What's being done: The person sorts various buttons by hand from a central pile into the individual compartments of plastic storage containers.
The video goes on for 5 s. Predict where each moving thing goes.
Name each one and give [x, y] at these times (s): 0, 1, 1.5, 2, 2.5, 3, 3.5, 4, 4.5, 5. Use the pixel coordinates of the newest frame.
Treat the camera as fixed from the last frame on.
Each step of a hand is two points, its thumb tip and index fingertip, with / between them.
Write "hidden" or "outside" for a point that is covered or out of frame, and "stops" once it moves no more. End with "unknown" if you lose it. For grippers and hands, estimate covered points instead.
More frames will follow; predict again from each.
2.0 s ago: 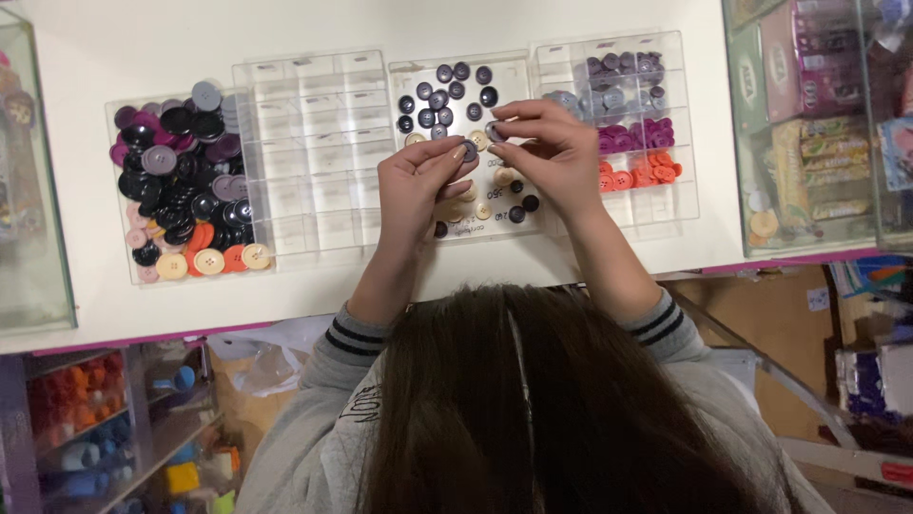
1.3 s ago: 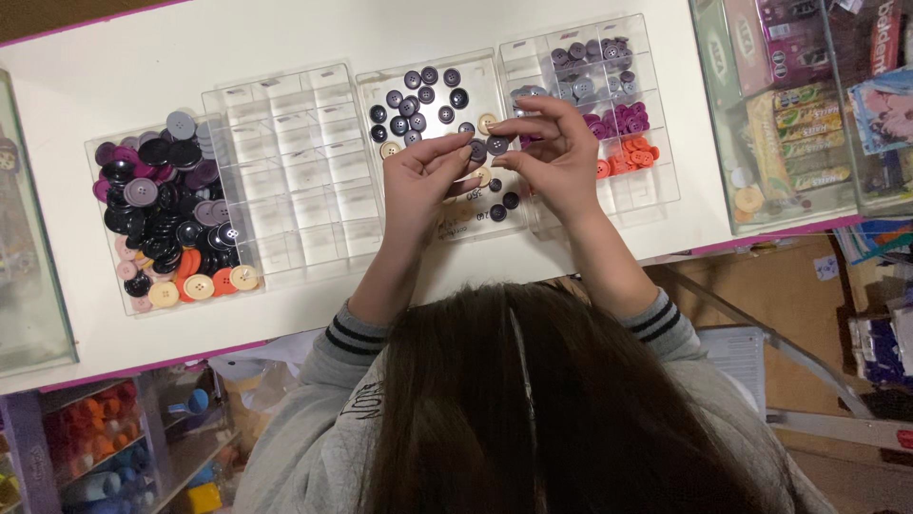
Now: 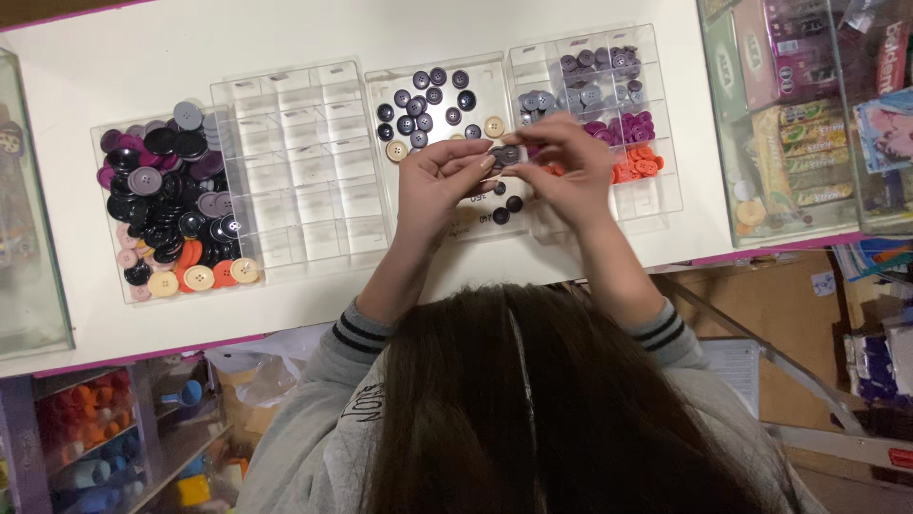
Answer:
gray-purple button: [495, 157] [368, 156] [368, 159] [375, 157] [430, 148] [455, 150] [496, 149] [539, 149] [447, 141] [358, 161]
gray-purple button: hidden hidden hidden [406, 138] [450, 147] [473, 144] [504, 149] [548, 151] [575, 69] hidden
left hand: [489, 160]/[483, 143] [361, 161]/[357, 151] [360, 163]/[357, 154] [367, 163]/[366, 153] [421, 149]/[417, 142] [445, 150]/[439, 141] [488, 155]/[484, 142] [534, 157]/[525, 143] [442, 148]/[434, 139] [354, 163]/[343, 152]
right hand: [503, 163]/[524, 124] [441, 148]/[431, 151] [413, 149]/[404, 139] [406, 147]/[405, 145] [448, 159]/[453, 138] [471, 154]/[481, 126] [505, 156]/[539, 108] [550, 152]/[576, 122] [573, 73]/[573, 64] [407, 169]/[404, 163]

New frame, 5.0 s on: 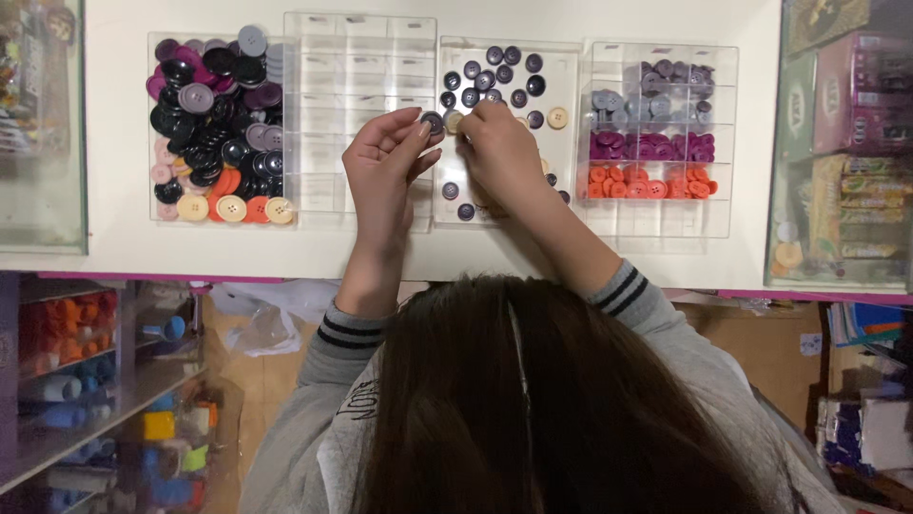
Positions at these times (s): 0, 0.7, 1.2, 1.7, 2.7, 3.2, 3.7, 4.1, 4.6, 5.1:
gray-purple button: [431, 124] [476, 130] [529, 135] [543, 140] [470, 103] [411, 115] [409, 120] [420, 115] stops
gray-purple button: hidden [502, 129] [549, 132] [554, 140] [661, 80] hidden hidden hidden hidden hidden
left hand: [429, 125]/[416, 112] [473, 130]/[463, 119] [523, 134]/[516, 125] [539, 144]/[535, 131] [464, 105]/[456, 96] [404, 120]/[396, 115] [399, 124]/[394, 119] [412, 118]/[406, 114] stops
right hand: [466, 145]/[464, 138] [496, 141]/[501, 126] [544, 145]/[575, 99] [546, 151]/[589, 99] [619, 65]/[639, 27] [510, 99]/[502, 87] [494, 89]/[484, 77] [504, 103]/[504, 86] [519, 102]/[507, 96] [498, 109]/[493, 106]

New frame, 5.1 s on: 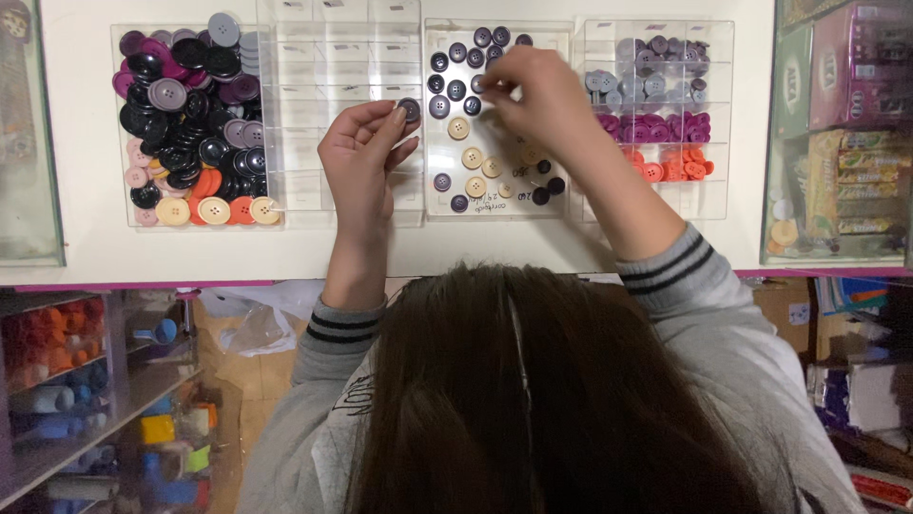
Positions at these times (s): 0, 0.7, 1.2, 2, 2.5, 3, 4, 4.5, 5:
gray-purple button: [408, 110] [423, 112] [513, 125] [457, 112] [485, 132] [505, 136] [549, 132] [551, 125] [541, 120]
gray-purple button: hidden [458, 90] [485, 125] [519, 170] [513, 127] [516, 131] [553, 129] [633, 52] [594, 56]
left hand: [401, 114]/[392, 109] [414, 113]/[410, 107] [508, 124]/[502, 117] [454, 112]/[444, 106] [481, 132]/[475, 121] [499, 139]/[491, 129] [545, 138]/[538, 119] [547, 129]/[546, 115] [533, 121]/[533, 110]
right hand: [486, 95]/[481, 92] [457, 104]/[456, 92] [539, 120]/[552, 101] [520, 175]/[518, 165] [518, 135]/[530, 127] [523, 140]/[530, 131] [556, 143]/[565, 133] [638, 55]/[644, 48] [623, 36]/[624, 42]

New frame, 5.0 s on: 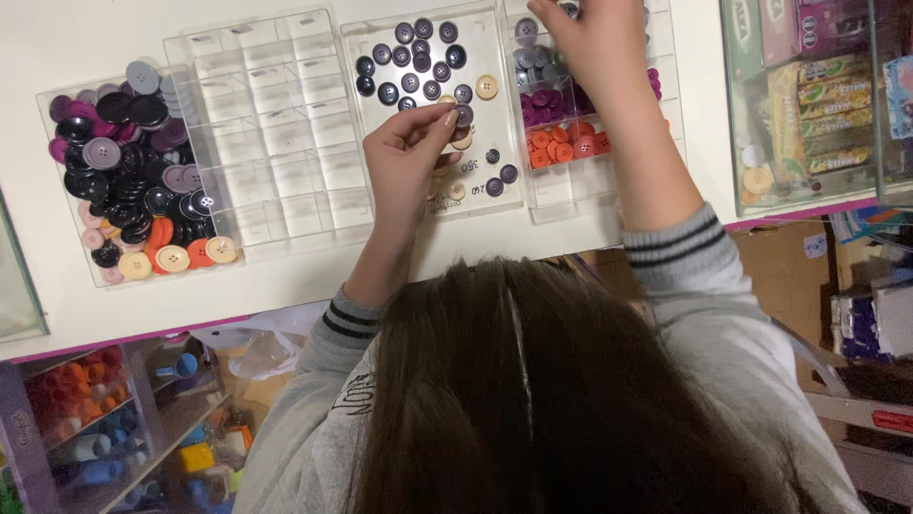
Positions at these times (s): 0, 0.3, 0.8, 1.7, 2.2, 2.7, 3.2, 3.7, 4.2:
dark purple button: hidden hidden hidden hidden hidden hidden hidden [420, 86] [423, 125]
left hand: [453, 118]/[453, 106] [472, 131]/[471, 121] [423, 116]/[439, 125] [341, 147]/[365, 175] [310, 156]/[338, 183] [309, 161]/[337, 190] [319, 159]/[345, 187] [356, 143]/[373, 165] [411, 129]/[409, 113]
right hand: [535, 9]/[539, 15] [488, 121]/[489, 108] [603, 49]/[606, 40] [547, 31]/[549, 25] [596, 6]/[594, 7] [592, 5]/[590, 5] [443, 81]/[441, 76] [427, 104]/[423, 86] [428, 125]/[429, 108]

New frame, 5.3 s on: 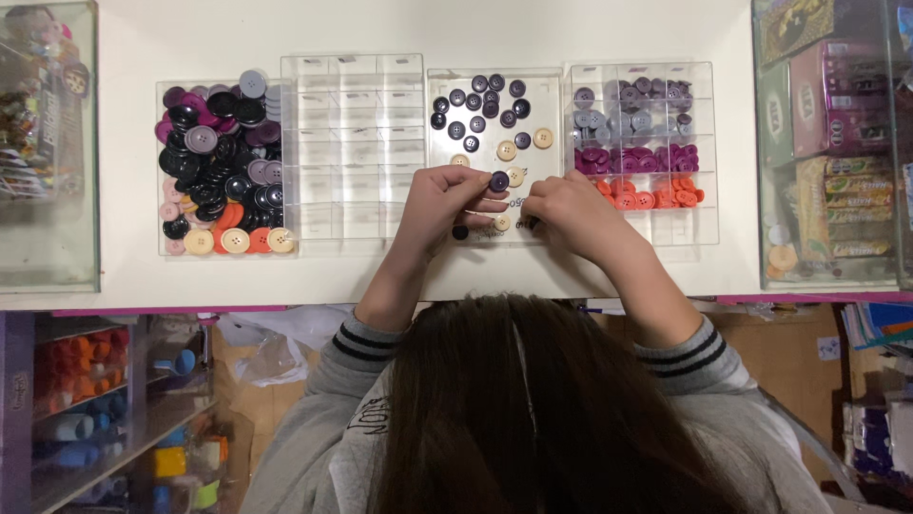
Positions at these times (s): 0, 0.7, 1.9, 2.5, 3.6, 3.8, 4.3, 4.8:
dark purple button: [498, 181] [466, 164] [495, 175] [498, 176] [520, 192] [522, 195] [516, 186] [539, 186]
dark purple button: [522, 140] [517, 142] hidden [523, 164] [527, 196] [530, 198] [542, 187] [613, 212]
left hand: [490, 177]/[497, 181] [463, 167]/[466, 166] [491, 178]/[485, 184] [496, 178]/[494, 181] [521, 198]/[528, 169] [522, 200]/[531, 168] [512, 197]/[513, 169] [535, 184]/[531, 177]
right hand: [540, 231]/[537, 221] [532, 139]/[520, 135] [564, 166]/[554, 162] [511, 178]/[519, 171] [519, 203]/[542, 160] [521, 205]/[547, 163] [523, 196]/[543, 176] [592, 219]/[594, 222]

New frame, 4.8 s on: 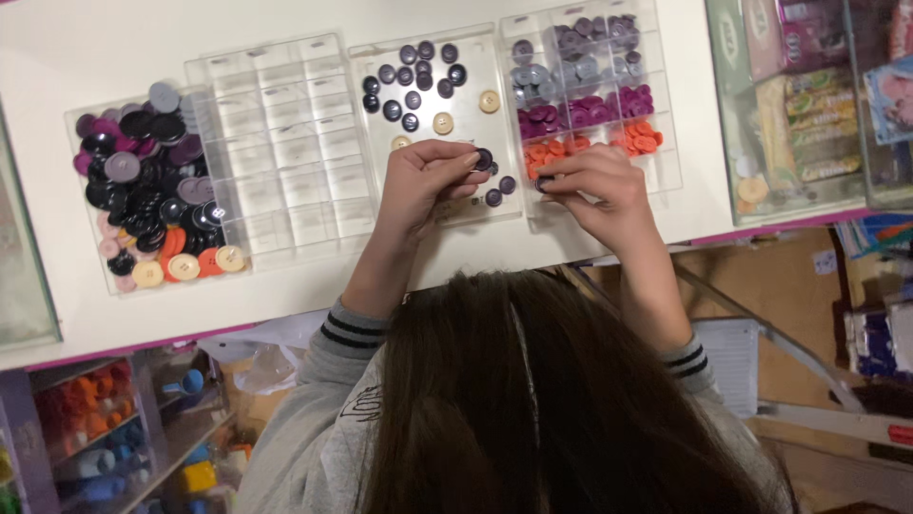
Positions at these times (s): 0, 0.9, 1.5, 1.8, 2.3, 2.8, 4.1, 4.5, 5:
dark purple button: [482, 158] [348, 161] [385, 176] [432, 166] [472, 157] [505, 154] [327, 171] [367, 160] [456, 151]
dark purple button: [408, 221] [408, 221] [414, 171] [451, 159] [476, 155] [546, 163] hidden hidden hidden
dark purple button: [412, 100] [412, 100] [412, 100] [412, 100] [412, 100] [412, 100] hidden [408, 110] [496, 142]
left hand: [476, 158]/[474, 150] [343, 165]/[345, 162] [382, 178]/[376, 170] [426, 169]/[423, 158] [467, 167]/[463, 151] [498, 157]/[493, 145] [320, 175]/[317, 171] [361, 165]/[361, 158] [448, 154]/[446, 139]
right hand: [540, 187]/[541, 190] [437, 208]/[439, 199] [420, 175]/[423, 161] [458, 159]/[467, 148] [483, 158]/[492, 144] [549, 167]/[558, 151] [428, 96]/[410, 94] [410, 115]/[405, 109] [492, 157]/[505, 119]

